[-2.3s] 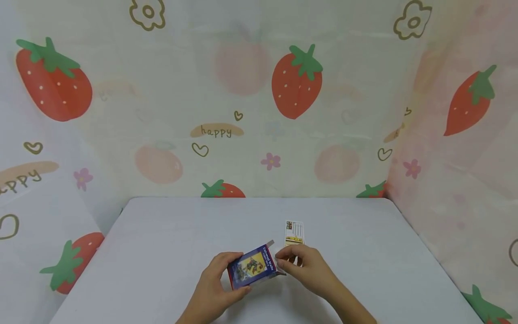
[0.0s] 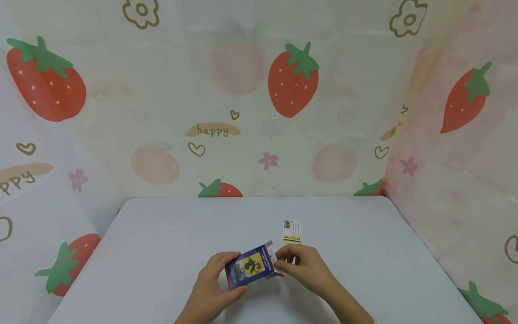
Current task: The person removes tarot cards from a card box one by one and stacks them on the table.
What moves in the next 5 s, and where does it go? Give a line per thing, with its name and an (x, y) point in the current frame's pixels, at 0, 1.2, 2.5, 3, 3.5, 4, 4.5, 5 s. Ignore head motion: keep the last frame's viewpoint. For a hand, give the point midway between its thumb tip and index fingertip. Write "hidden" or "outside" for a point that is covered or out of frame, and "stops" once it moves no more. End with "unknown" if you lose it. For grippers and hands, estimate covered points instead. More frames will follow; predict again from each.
white line-drawing tarot card: (272, 256) (275, 252) (279, 248) (282, 246) (286, 244) (291, 242) (295, 236) (296, 228)
right hand: (270, 254) (277, 248) (288, 237) (292, 233) (297, 229) (302, 225) (305, 218) (304, 210)

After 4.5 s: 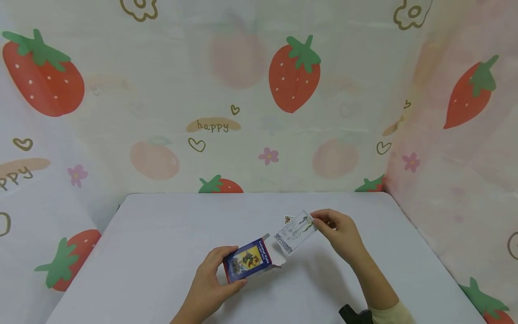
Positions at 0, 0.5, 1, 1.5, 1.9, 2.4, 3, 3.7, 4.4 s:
white line-drawing tarot card: (295, 232) (297, 225) (296, 222) (294, 221) (293, 222) (294, 225) stops
right hand: (306, 214) (305, 207) (302, 203) (297, 201) (295, 202) (295, 204) (294, 206) (291, 208) (289, 210)

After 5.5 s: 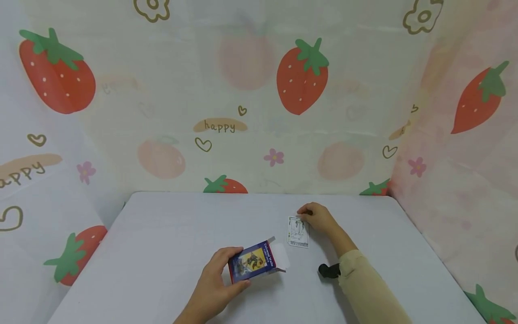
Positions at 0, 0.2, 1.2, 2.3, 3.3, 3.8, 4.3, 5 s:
right hand: (294, 211) (295, 210) (297, 214) (292, 233) (278, 245) (274, 249) (272, 252) (271, 253)

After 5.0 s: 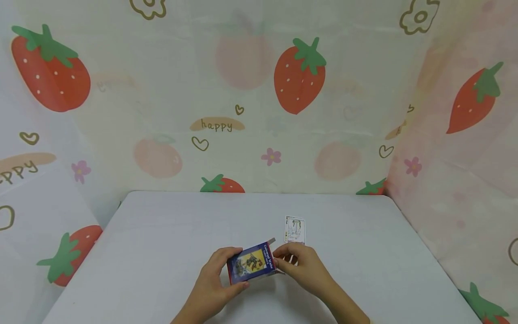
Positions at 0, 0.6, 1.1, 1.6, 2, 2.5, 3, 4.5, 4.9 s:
colorful wheel tarot card: hidden (273, 255) (273, 254) (274, 254) (275, 253) (276, 252) (278, 249) (282, 245) (287, 243)
right hand: (268, 252) (270, 252) (271, 250) (273, 248) (275, 246) (278, 243) (283, 239) (295, 229) (299, 226)

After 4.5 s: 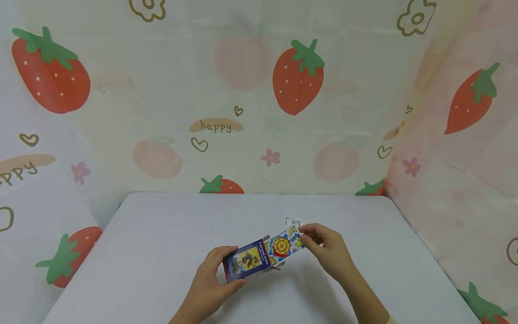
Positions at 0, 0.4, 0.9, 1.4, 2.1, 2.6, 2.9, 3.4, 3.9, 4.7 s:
colorful wheel tarot card: (282, 246) (286, 244) (290, 241) (295, 230) (297, 221) (297, 219) (296, 219) (297, 223) (297, 227) (294, 229)
right hand: (294, 229) (298, 226) (301, 223) (305, 212) (303, 202) (300, 200) (299, 200) (297, 203) (294, 206) (292, 209)

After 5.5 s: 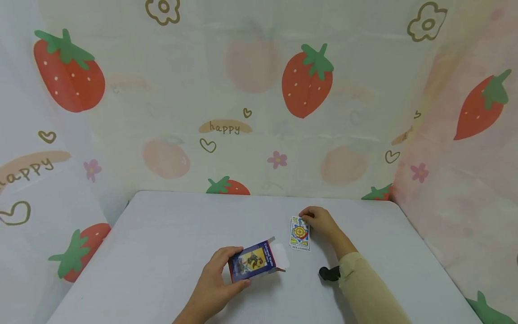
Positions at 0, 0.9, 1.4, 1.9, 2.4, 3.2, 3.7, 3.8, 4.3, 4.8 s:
right hand: (296, 213) (294, 214) (297, 211) (298, 210) (300, 218) (291, 233) (284, 245) (284, 247) (279, 251) (274, 248)

